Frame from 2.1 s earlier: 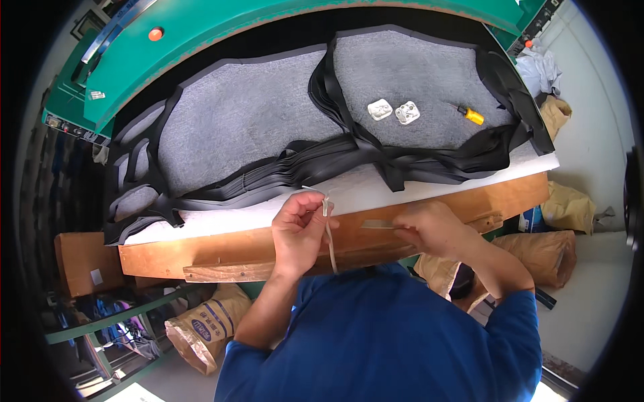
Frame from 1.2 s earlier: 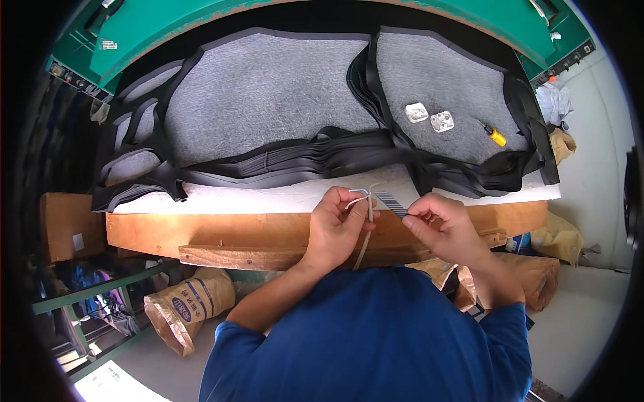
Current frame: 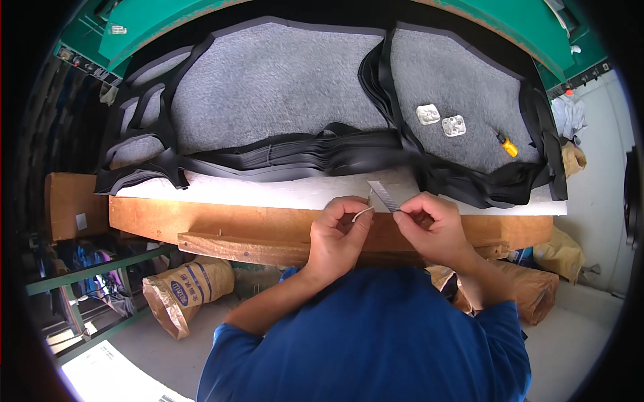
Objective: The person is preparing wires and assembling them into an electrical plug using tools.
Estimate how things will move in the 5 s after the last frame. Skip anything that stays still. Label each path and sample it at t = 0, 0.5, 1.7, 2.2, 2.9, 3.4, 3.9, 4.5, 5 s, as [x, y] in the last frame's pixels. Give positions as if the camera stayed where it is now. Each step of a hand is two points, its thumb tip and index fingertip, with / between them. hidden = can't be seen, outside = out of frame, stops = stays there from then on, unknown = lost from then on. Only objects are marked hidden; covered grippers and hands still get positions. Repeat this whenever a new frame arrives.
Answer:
white electrical cable: [366, 219] [361, 226] [361, 228] [359, 228] [362, 227] [362, 227] [363, 226] [364, 227] [359, 234]
metal utility knife blade: [385, 197] [407, 236] [408, 240] [406, 233] [372, 198] [373, 193] [373, 192] [373, 195] [374, 190]
left hand: [368, 214]/[366, 209] [350, 201]/[353, 199] [368, 195]/[372, 193] [360, 186]/[366, 187] [362, 187]/[364, 187] [365, 187]/[367, 187] [366, 187]/[367, 187] [366, 189]/[367, 188] [368, 193]/[368, 192]
right hand: [399, 219]/[404, 218] [423, 237]/[425, 233] [385, 192]/[381, 186] [416, 238]/[424, 233] [386, 201]/[387, 199] stops

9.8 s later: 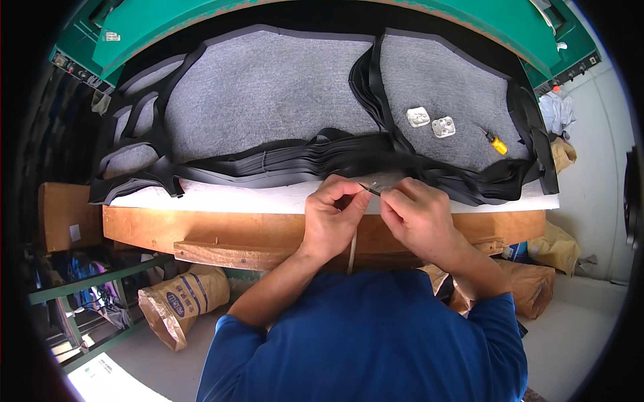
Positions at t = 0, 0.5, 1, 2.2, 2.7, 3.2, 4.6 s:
white electrical cable: [355, 236] [358, 233] [358, 235] [359, 247] [359, 246] [357, 254] [357, 246]
metal utility knife blade: [373, 191] [377, 195] [379, 196] [393, 235] stops
left hand: [367, 194]/[367, 192] [369, 197]/[368, 192] [370, 197]/[371, 194] [377, 204]/[375, 202] [377, 203]/[376, 202] [380, 204]/[379, 203] [379, 210]/[381, 207]
right hand: [391, 201]/[391, 200] [390, 206]/[397, 207] [390, 207]/[397, 207] [388, 202]/[402, 200] [393, 201]/[406, 201] [393, 200]/[404, 202] [388, 205]/[397, 204]

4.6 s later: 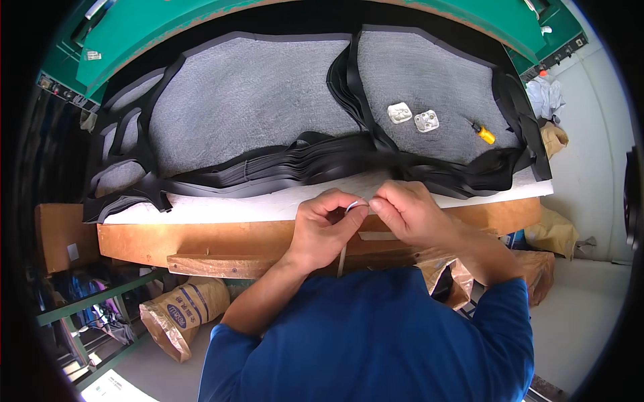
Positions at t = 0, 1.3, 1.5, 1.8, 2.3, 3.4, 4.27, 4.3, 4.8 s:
white electrical cable: [343, 249] [345, 246] [346, 248] [345, 248] [339, 236] [338, 234] [337, 237] stops
left hand: [364, 212]/[365, 208] [364, 211]/[365, 210] [365, 212]/[367, 212] [362, 211]/[364, 210] [352, 203]/[352, 201] [348, 198]/[352, 196] [350, 204]/[351, 200] stops
right hand: [372, 207]/[382, 205] [381, 206]/[388, 206] [376, 210]/[384, 206] [380, 198]/[394, 207] [384, 224]/[399, 229] [368, 196]/[367, 190] [368, 202]/[367, 195] [367, 201]/[367, 195] [361, 204]/[358, 197]

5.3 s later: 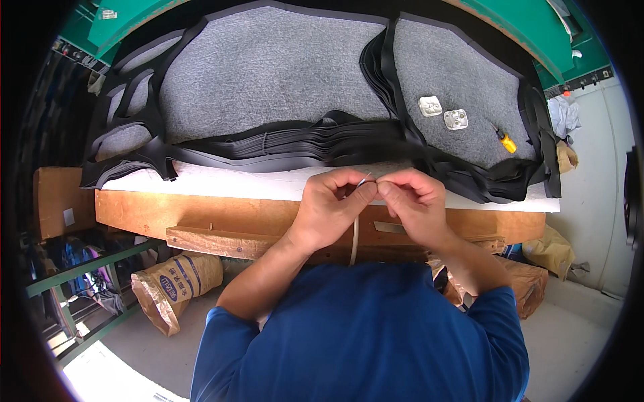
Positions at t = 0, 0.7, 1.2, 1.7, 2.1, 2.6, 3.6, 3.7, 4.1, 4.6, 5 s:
left hand: [373, 188]/[374, 185] [374, 192]/[376, 195] [378, 192]/[377, 198] [372, 193]/[372, 197] [374, 196]/[375, 198] [373, 192]/[375, 193] [370, 185]/[375, 183] [373, 187]/[378, 186] [381, 189]/[383, 192] [377, 187]/[382, 194] [382, 190]/[388, 208]
right hand: [383, 192]/[382, 184] [395, 200]/[390, 190] [389, 194]/[394, 189] [386, 190]/[393, 197] [388, 203]/[389, 195] [382, 195]/[387, 189] [392, 184]/[390, 184] [400, 177]/[398, 166] [399, 188]/[393, 172] [386, 183]/[388, 176] [399, 189]/[392, 182]

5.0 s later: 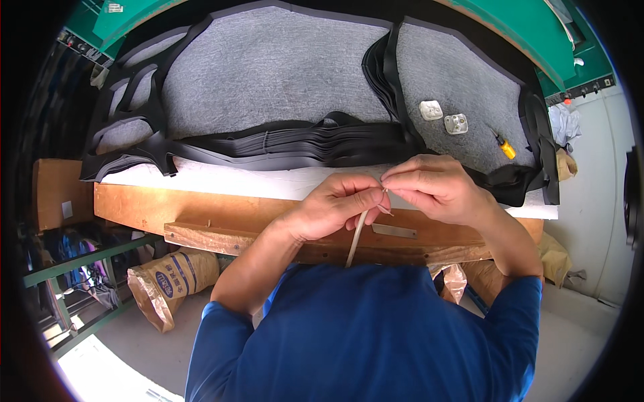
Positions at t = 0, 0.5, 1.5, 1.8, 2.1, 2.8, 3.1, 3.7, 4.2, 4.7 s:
white electrical cable: [360, 223] [359, 224] [357, 231] [353, 250] [357, 237] [353, 223] [350, 224] [369, 236] stops
white plug body with metal pins: [456, 124] [456, 124] [456, 124] [456, 124] [456, 124] [456, 124] [456, 126] [411, 175] [390, 194] [377, 203]
left hand: [382, 192]/[387, 210] [388, 198]/[390, 213] [385, 202]/[386, 213] [384, 204]/[384, 204] [382, 204]/[382, 209] [369, 192]/[375, 201] [357, 190]/[365, 195] [370, 203]/[366, 195] [370, 206]/[359, 191] [360, 207]/[354, 195]
right hand: [398, 192]/[391, 184] [395, 198]/[397, 189] [395, 201]/[397, 194] [393, 203]/[395, 206] [395, 205]/[398, 195] [428, 162]/[426, 136] [455, 141]/[452, 116] [413, 198]/[405, 159] [395, 216]/[382, 180] [379, 225]/[370, 191]

